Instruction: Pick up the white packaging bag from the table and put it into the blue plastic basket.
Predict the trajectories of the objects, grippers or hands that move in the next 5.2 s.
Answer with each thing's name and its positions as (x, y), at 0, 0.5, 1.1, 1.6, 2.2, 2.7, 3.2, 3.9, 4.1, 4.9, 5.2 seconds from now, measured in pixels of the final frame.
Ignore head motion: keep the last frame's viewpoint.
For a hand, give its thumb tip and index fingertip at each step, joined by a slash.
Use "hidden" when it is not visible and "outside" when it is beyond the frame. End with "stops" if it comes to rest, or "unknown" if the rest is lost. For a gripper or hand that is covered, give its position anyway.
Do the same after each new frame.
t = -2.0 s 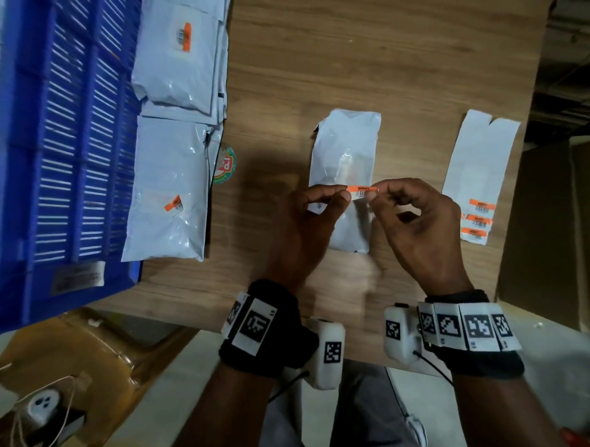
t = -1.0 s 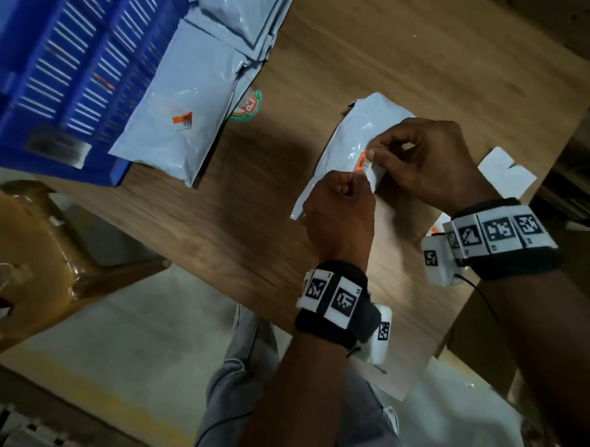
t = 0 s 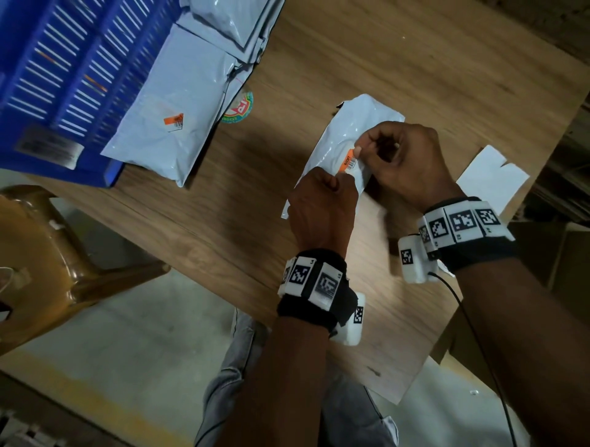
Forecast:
white packaging bag: (341, 155) (341, 155) (341, 155) (341, 155) (341, 155) (341, 155) (346, 163) hidden hidden (12, 12) (42, 55)
orange barcode sticker: (348, 160) (348, 162) (348, 163) (348, 162) (349, 163) (348, 163) (352, 171) hidden hidden (19, 3) (48, 48)
left hand: (342, 172)/(340, 189) (339, 173)/(338, 197) (344, 173)/(341, 199) (334, 173)/(338, 201) (348, 177)/(346, 203) (343, 175)/(345, 202) (335, 195)/(305, 182) unknown
right hand: (362, 149)/(358, 149) (356, 140)/(360, 147) (358, 146)/(359, 146) (362, 140)/(361, 143) (365, 150)/(361, 146) (357, 132)/(362, 143) (385, 135)/(390, 132) unknown

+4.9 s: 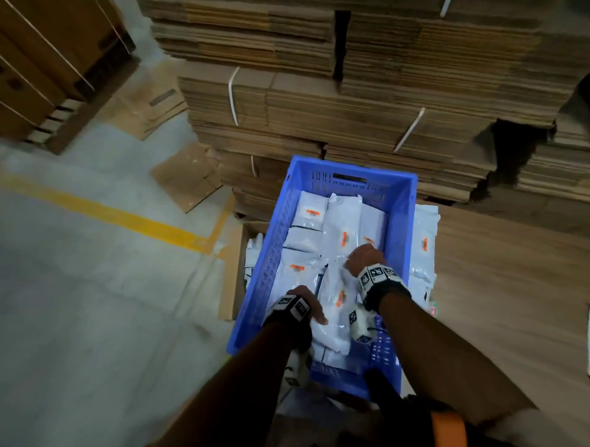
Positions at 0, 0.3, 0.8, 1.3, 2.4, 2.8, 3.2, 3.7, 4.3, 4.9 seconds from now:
white packaging bag: (336, 303) (328, 313) stops
white packaging bag: (419, 292) (419, 292) (419, 292) (419, 292) (419, 292) (405, 313) (410, 333) (477, 361) (517, 339) (518, 340)
orange barcode sticker: (340, 299) (331, 309) stops
torn orange sticker: (416, 336) (416, 336) (416, 336) (416, 336) (416, 336) (416, 336) (429, 347) (502, 382) (538, 359) (536, 359)
left hand: (325, 324)/(313, 314) (313, 321)/(302, 313) (313, 320)/(301, 314) (313, 318)/(308, 310) (447, 329)/(439, 318) (418, 333)/(396, 327) unknown
right hand: (351, 256)/(356, 252) (332, 270)/(348, 269) (347, 276)/(352, 280) (362, 262)/(364, 264) (505, 335)/(501, 329) (456, 347)/(443, 344) (438, 352)/(450, 362) (511, 387)/(508, 384) (561, 371)/(563, 368) (563, 372)/(556, 366)

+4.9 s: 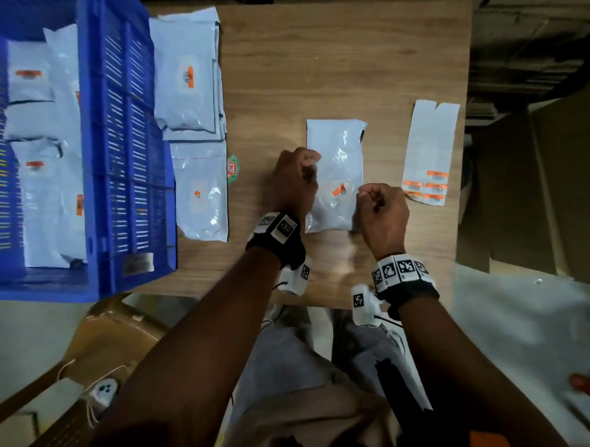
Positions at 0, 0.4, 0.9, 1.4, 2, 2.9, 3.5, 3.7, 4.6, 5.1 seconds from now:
torn orange sticker: (339, 190) (339, 191) (339, 191) (338, 191) (337, 193) (343, 196) (357, 203) (371, 194) (503, 174) (492, 156)
left hand: (308, 169)/(317, 158) (330, 163)/(333, 157) (341, 171)/(331, 160) (341, 172)/(331, 161) (340, 172)/(330, 161) (340, 172)/(330, 162) (343, 170)/(341, 169) (347, 168)/(348, 168) (473, 158)/(475, 157) (469, 156)/(468, 151)
right hand: (367, 195)/(363, 191) (357, 194)/(355, 190) (349, 198)/(351, 193) (346, 196)/(347, 190) (348, 199)/(343, 195) (353, 199)/(350, 197) (369, 209)/(360, 197) (372, 203)/(374, 189) (509, 176)/(513, 172) (499, 159)/(497, 152)

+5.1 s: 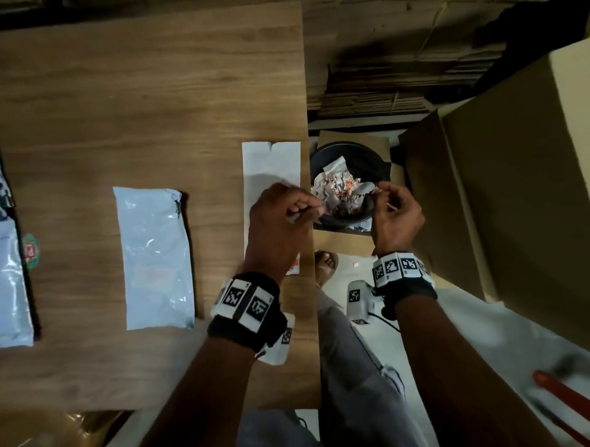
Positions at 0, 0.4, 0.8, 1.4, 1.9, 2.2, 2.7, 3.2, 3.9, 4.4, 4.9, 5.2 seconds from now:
white sticker backing sheet: (271, 180) (271, 180) (271, 180) (282, 196) (262, 207) (247, 219) stops
orange barcode sticker: (216, 276) (216, 276) (216, 276) (216, 276) (216, 276) (216, 276) (216, 276) (216, 276) hidden hidden (217, 265) (223, 263)
left hand: (319, 211)/(315, 206) (320, 210)/(317, 208) (319, 209)/(317, 208) (276, 201)/(274, 199) (216, 261)/(222, 231) (202, 262)/(210, 242) (235, 260)/(239, 213) stops
right hand: (384, 194)/(381, 185) (383, 190)/(377, 179) (380, 190)/(374, 183) (347, 194)/(345, 182) (277, 247)/(276, 216) (263, 249)/(265, 219) (247, 258)/(249, 249) (239, 257)/(249, 257) (242, 254)/(253, 255) (243, 258)/(250, 261) (255, 255)/(261, 249) (262, 247)/(268, 249)

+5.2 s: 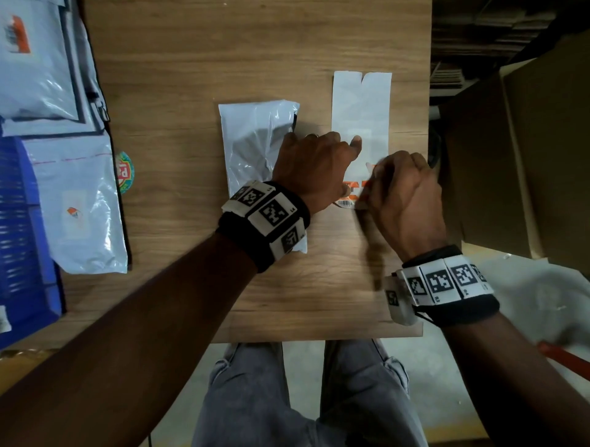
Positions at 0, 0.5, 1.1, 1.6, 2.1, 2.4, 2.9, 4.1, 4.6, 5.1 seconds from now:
orange barcode sticker: (372, 167) (387, 167) (399, 168) (414, 167) (375, 159) (355, 157) (327, 153) (308, 209) (285, 195) (281, 189)
left hand: (348, 183)/(356, 133) (350, 184)/(356, 132) (352, 184)/(359, 129) (346, 180)/(368, 135) (355, 174)/(364, 157) (331, 164)/(343, 154) (299, 168)/(308, 151) (278, 233)/(259, 225) (247, 213)/(226, 204) (232, 195)/(230, 172)
right hand: (386, 165)/(384, 171) (407, 170)/(404, 174) (420, 177)/(420, 174) (427, 174)/(418, 176) (391, 167)/(382, 169) (365, 171)/(353, 157) (348, 186)/(321, 153) (303, 210)/(299, 210) (283, 202)/(282, 209) (280, 197)/(276, 205)

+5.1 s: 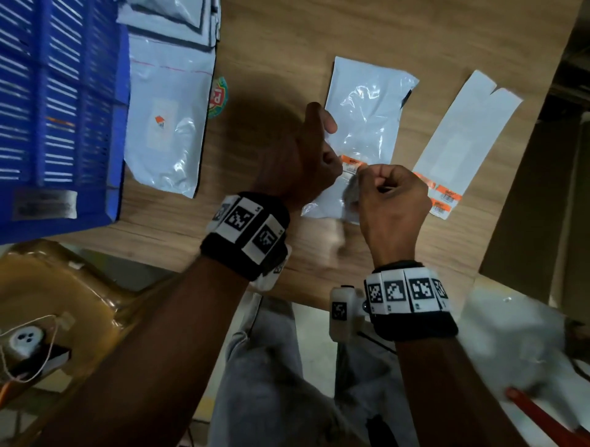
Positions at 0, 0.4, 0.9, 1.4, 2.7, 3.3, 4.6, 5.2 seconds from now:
white packaging bag: (361, 136) (361, 136) (361, 136) (361, 136) (357, 140) (364, 129) outside outside
orange barcode sticker: (352, 164) (351, 165) (352, 166) (352, 165) (351, 167) (356, 158) outside outside
left hand: (325, 151)/(330, 127) (332, 159)/(328, 135) (338, 158)/(322, 133) (336, 159)/(318, 139) (328, 162)/(314, 144) (328, 150)/(307, 133) outside outside
right hand: (370, 168)/(364, 174) (367, 169)/(361, 175) (370, 171)/(384, 171) (376, 165)/(384, 168) (372, 180)/(382, 169) (400, 151)/(404, 154) outside outside

